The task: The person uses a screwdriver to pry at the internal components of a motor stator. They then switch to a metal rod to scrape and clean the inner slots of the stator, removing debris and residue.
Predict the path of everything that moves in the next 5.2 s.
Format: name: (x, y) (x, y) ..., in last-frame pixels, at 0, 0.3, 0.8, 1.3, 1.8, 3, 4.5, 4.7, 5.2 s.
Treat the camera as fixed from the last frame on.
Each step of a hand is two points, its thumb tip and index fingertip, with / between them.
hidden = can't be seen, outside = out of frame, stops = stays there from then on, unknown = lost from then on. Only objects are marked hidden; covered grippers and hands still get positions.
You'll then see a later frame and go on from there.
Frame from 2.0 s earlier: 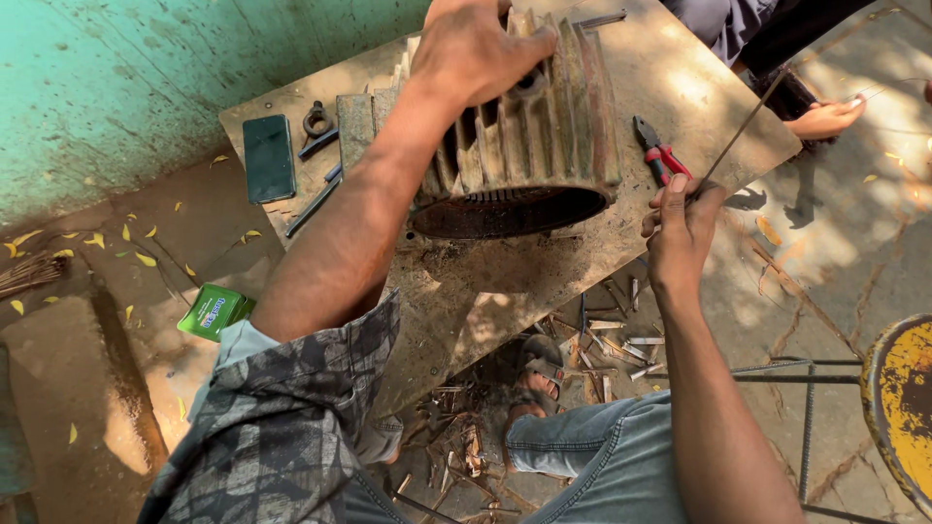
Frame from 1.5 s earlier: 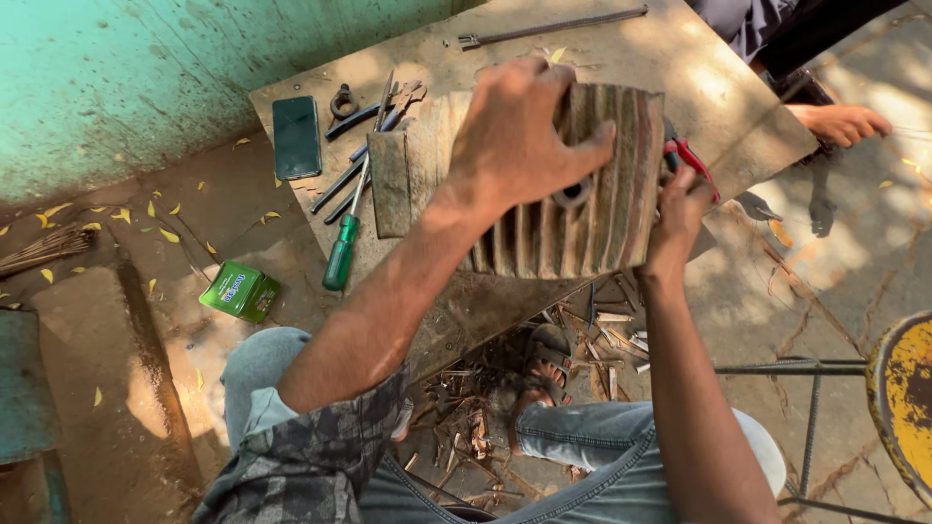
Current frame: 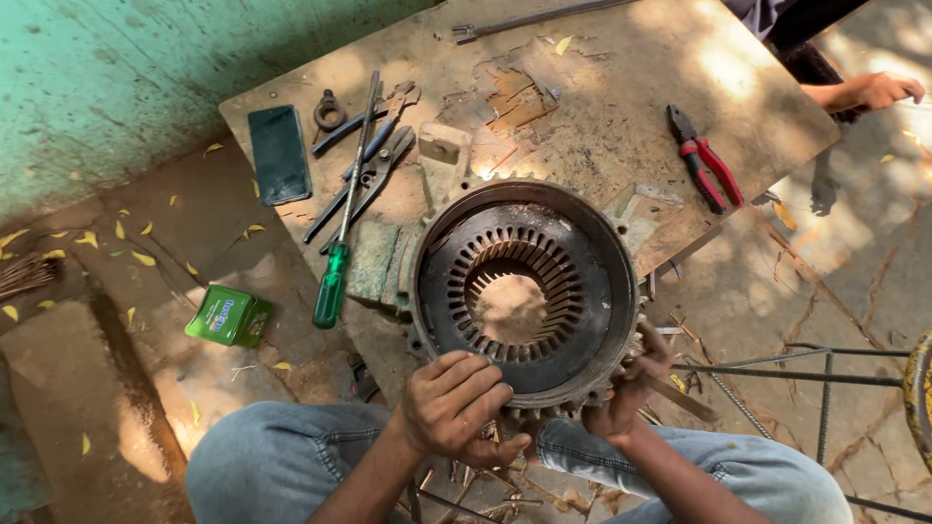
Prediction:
ribbed metal motor stator housing: (521, 294) (517, 292) (516, 283) (526, 280) (524, 279) (506, 277) stops
thin flat rusty metal blade: (670, 393) (819, 315) (729, 299) (733, 309) (721, 311) (652, 298) (663, 316) (668, 326) (630, 329)
left hand: (521, 434)/(501, 390) (368, 191)/(373, 196) (434, 239)/(429, 252) (436, 244)/(432, 246) (445, 238)/(430, 259) (452, 192)/(434, 150) (458, 210)/(438, 176) stops
right hand: (601, 372)/(624, 357) (923, 371)/(857, 333) (758, 303)/(709, 292) (755, 316)/(714, 297) (705, 305)/(680, 309) (601, 317)/(607, 327) (590, 317)/(577, 313) (594, 323)/(597, 332) (598, 328)/(619, 338)

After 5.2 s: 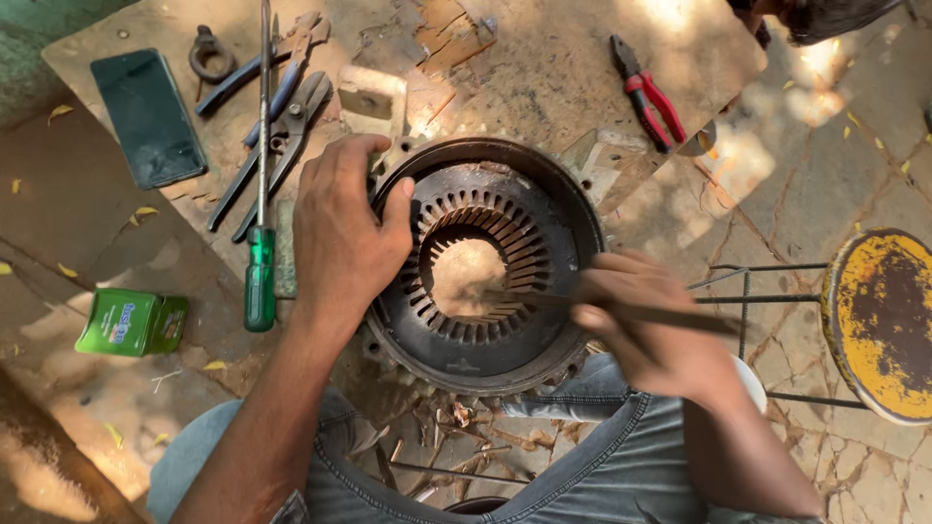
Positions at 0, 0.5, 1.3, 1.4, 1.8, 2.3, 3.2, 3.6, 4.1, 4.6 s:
thin flat rusty metal blade: (619, 309) (636, 298) (670, 294) (699, 317) (641, 286) (657, 281) (757, 311) (714, 324) (615, 298) (614, 302)
right hand: (586, 312)/(604, 317) (585, 293)/(602, 318) (619, 279)/(611, 324) (616, 289)/(605, 312) (596, 276)/(596, 315) (601, 269)/(598, 315) (728, 305)/(696, 310) (785, 312)/(727, 309) (556, 319)/(556, 307) (557, 318)/(554, 311)

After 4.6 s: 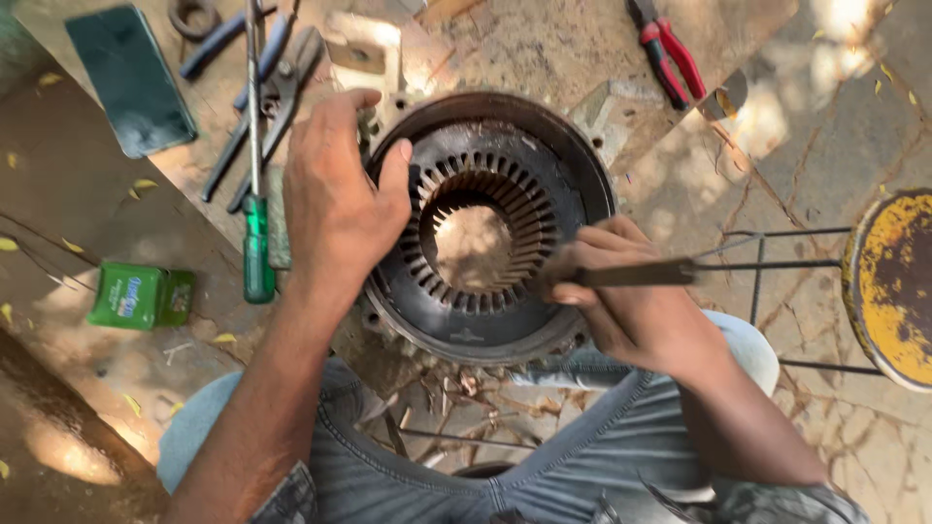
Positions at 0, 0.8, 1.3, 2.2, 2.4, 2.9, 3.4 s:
ribbed metal motor stator housing: (485, 229) (489, 231) (490, 230) hidden hidden hidden (511, 211)
thin flat rusty metal blade: (626, 275) (691, 321) (668, 286) (675, 243) (649, 213) (643, 210) (639, 207)
right hand: (566, 293)/(563, 286) (580, 283)/(568, 275) (601, 281)/(596, 293) (616, 259)/(594, 281) (643, 232)/(610, 247) unknown

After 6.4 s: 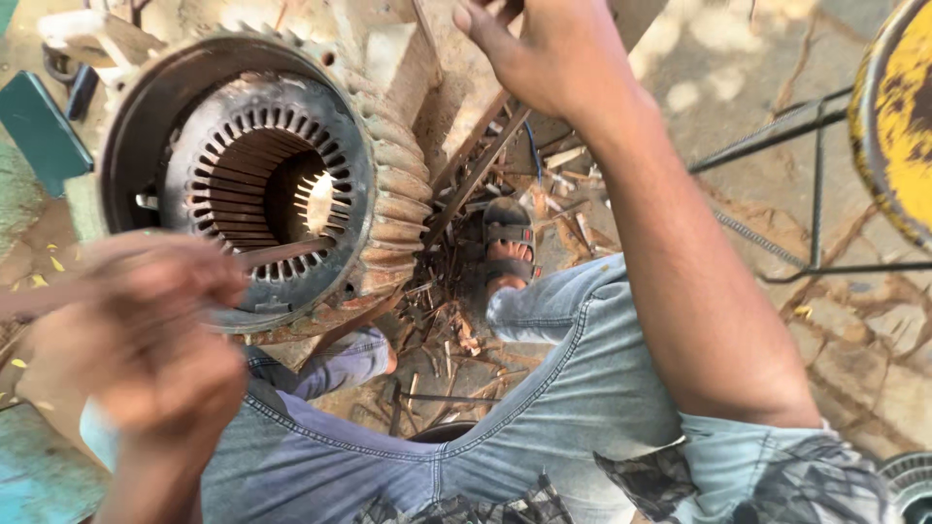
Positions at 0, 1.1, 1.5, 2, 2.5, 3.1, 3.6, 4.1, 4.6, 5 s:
ribbed metal motor stator housing: (262, 186) (265, 203) (268, 209) (275, 209) (264, 199) (262, 208) (263, 208) (254, 198) (268, 208) (257, 206)
thin flat rusty metal blade: (146, 279) (134, 297) (196, 289) (136, 290) (160, 250) (233, 261) (219, 288) outside (60, 353) (159, 320)
left hand: (198, 258)/(229, 269) (197, 268)/(226, 275) (205, 269)/(226, 271) (227, 263)/(226, 235) (209, 264)/(244, 276) (258, 288)/(231, 261) (254, 288)/(234, 280) (72, 309)/(98, 298) (129, 320)/(128, 314) (198, 303)/(195, 294)
right hand: (459, 24)/outside (269, 126)/(255, 72) (270, 120)/(262, 80) (285, 121)/(275, 87) (279, 106)/(273, 63) (266, 123)/(250, 76) (267, 119)/(256, 72) (263, 110)/(258, 70) (265, 123)/(263, 75) (261, 124)/(255, 72)

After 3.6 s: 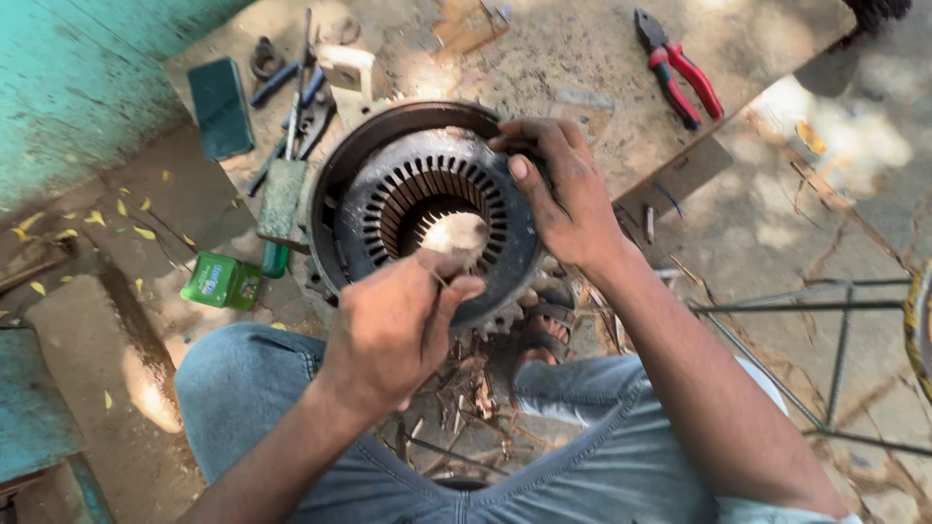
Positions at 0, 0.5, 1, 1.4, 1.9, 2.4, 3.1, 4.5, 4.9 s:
thin flat rusty metal blade: (444, 269) (293, 242) (352, 279) (398, 278) (425, 270) (414, 229) (410, 236) (430, 248) (406, 236)
left hand: (472, 278)/(457, 268) (397, 251)/(387, 248) (418, 272)/(405, 267) (439, 276)/(428, 268) (450, 262)/(452, 254) (434, 247)/(438, 236) (433, 256)/(441, 233) (454, 269)/(448, 264) (436, 256)/(445, 233)

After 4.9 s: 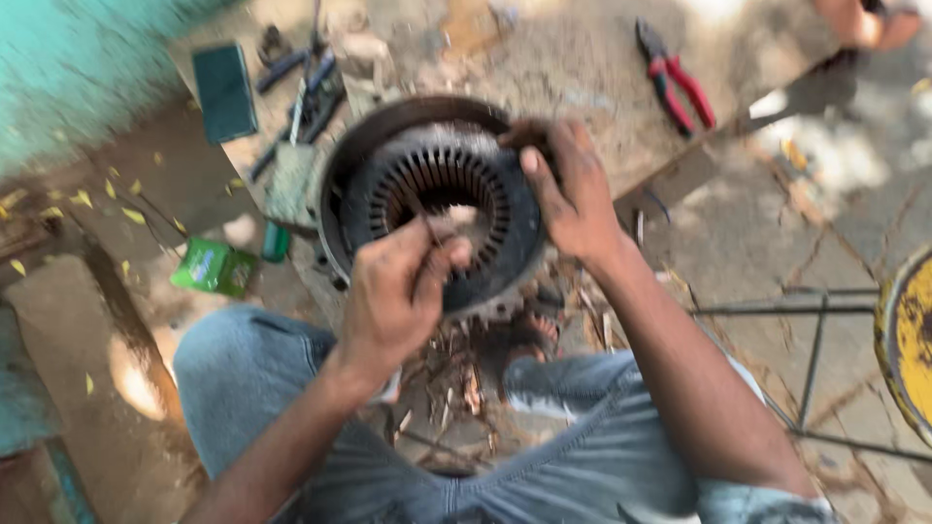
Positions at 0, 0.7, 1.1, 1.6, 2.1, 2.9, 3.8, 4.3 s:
ribbed metal motor stator housing: (430, 207) (438, 215) (438, 226) (437, 225) (442, 233) (443, 226) (430, 215) (415, 203)
thin flat rusty metal blade: (430, 233) (225, 267) (370, 283) (424, 244) (427, 278) (426, 225) (500, 245) (510, 230)
left hand: (458, 253)/(465, 232) (367, 262)/(384, 266) (416, 280)/(419, 286) (438, 262)/(446, 265) (433, 271)/(446, 279) (444, 259)/(461, 257) (339, 135)/(333, 117) (382, 164)/(353, 125)
right hand: (526, 162)/(518, 141) (532, 164)/(525, 137) (523, 171)/(522, 137) (526, 170)/(524, 140) (529, 172)/(522, 156) (530, 176)/(527, 146) (471, 251)/(470, 248) (457, 251)/(446, 257)

